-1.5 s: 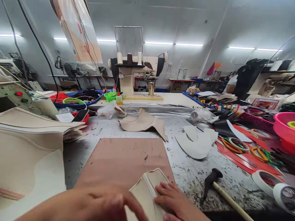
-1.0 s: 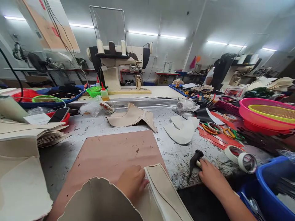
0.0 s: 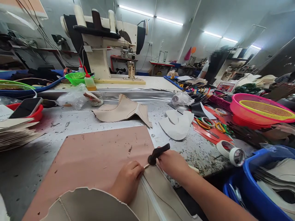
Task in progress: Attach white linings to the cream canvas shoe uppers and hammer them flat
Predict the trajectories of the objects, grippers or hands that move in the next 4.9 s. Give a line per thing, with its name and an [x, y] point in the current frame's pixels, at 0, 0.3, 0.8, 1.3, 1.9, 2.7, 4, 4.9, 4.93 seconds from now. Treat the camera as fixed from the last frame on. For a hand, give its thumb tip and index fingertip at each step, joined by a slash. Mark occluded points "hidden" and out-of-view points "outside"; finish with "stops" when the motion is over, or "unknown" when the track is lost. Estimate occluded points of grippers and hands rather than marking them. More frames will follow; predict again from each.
black hammer with wooden handle: [168, 160] [167, 158] [165, 158] [163, 165] [167, 165] [164, 170] [154, 173] [152, 181] [148, 185]
cream canvas shoe upper: [134, 201] [134, 202] [134, 203] [134, 206] [133, 209] [130, 216] outside outside outside
left hand: [141, 169]/[145, 174] [140, 169]/[144, 175] [139, 170]/[144, 175] [137, 171]/[142, 177] [136, 172]/[139, 179] [133, 176]/[137, 182] [130, 177]/[134, 185] [123, 206]/[129, 208] [123, 207]/[129, 209]
right hand: [162, 156]/[160, 158] [162, 157]/[160, 160] [159, 157]/[155, 155] [158, 162]/[154, 163] [159, 164]/[156, 167] [155, 165]/[151, 167] [149, 169]/[143, 168] [146, 172]/[141, 172] [147, 174]/[142, 174]

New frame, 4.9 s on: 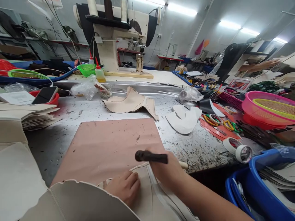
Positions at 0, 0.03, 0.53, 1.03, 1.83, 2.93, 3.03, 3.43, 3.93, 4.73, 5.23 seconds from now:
black hammer with wooden handle: [161, 160] [158, 163] [156, 156] [142, 202] [149, 165] [140, 163] [140, 162] [136, 169] [133, 171] [133, 179] [126, 172]
cream canvas shoe upper: [129, 201] [129, 202] [123, 198] [124, 197] [126, 197] [126, 198] [126, 198] [126, 201] [129, 201] [135, 200] [132, 203]
left hand: [133, 182]/[137, 184] [133, 183]/[137, 185] [124, 169]/[127, 167] unknown
right hand: [153, 156]/[149, 156] [154, 158]/[149, 158] [150, 155]/[145, 156] [132, 220]/[127, 217] [143, 164]/[137, 164] [133, 164]/[127, 165] [132, 164]/[126, 164] [127, 170]/[124, 171] [122, 172]/[118, 173] [122, 178]/[116, 180] [118, 176]/[112, 177]

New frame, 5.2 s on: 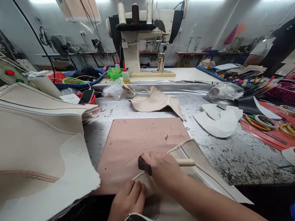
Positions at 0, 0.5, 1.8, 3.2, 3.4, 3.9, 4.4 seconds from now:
black hammer with wooden handle: [160, 164] [169, 166] [261, 129] stops
cream canvas shoe upper: [173, 193] [171, 195] [158, 141] [153, 130] [151, 128] stops
stack of white lining pieces: [218, 122] [218, 122] [218, 122] [210, 124] [209, 123] stops
left hand: [139, 189]/[144, 185] [136, 191]/[144, 187] [168, 172]/[178, 168] [179, 175]/[172, 165] [193, 157]/[187, 152] [190, 136]/[192, 138] [197, 143]/[194, 141]
right hand: [152, 166]/[147, 166] [165, 160]/[159, 162] [181, 127]/[182, 122] [200, 140]/[202, 135] [203, 138]/[201, 136] [203, 139]/[202, 138] [202, 144]/[202, 136]

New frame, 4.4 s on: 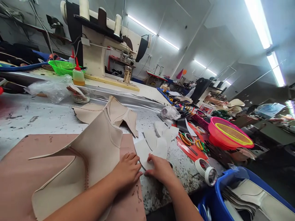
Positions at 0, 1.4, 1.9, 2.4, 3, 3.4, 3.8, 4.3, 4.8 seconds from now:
stack of white lining pieces: [151, 149] [172, 143] [194, 127] [170, 130] [178, 125] stops
white U-shaped lining: hidden hidden hidden hidden [137, 148] [137, 153] [139, 156] stops
left hand: [141, 172]/[139, 170] [140, 169]/[141, 167] [138, 169]/[140, 167] [137, 165]/[139, 167] [137, 153]/[133, 158] [137, 157]/[134, 162] [138, 158]/[134, 162] [139, 158]/[135, 163] [139, 162]/[133, 163]
right hand: [147, 172]/[148, 162] [187, 140]/[193, 137] [205, 132]/[205, 131] [186, 127]/[187, 126] [135, 171]/[135, 160] [140, 166]/[141, 160] [143, 162]/[141, 159] [145, 160]/[143, 158] [141, 164]/[140, 170]

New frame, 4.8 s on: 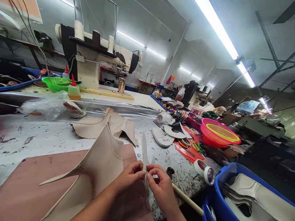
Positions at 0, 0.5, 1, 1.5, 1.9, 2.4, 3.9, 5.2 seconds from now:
white U-shaped lining: [146, 166] [150, 169] [155, 177] [150, 168] [157, 173] hidden outside [103, 210]
white U-shaped lining: hidden hidden hidden hidden [148, 152] [149, 161] [156, 169] [156, 169]
left hand: [147, 172]/[140, 174] [146, 175]/[140, 175] [140, 170]/[134, 171] [145, 167]/[139, 170] [145, 170]/[138, 172] [142, 163]/[135, 167] outside outside
right hand: [148, 174]/[148, 180] [157, 170]/[158, 174] [214, 148]/[214, 150] [160, 209]/[165, 209] [167, 169]/[166, 169] unknown

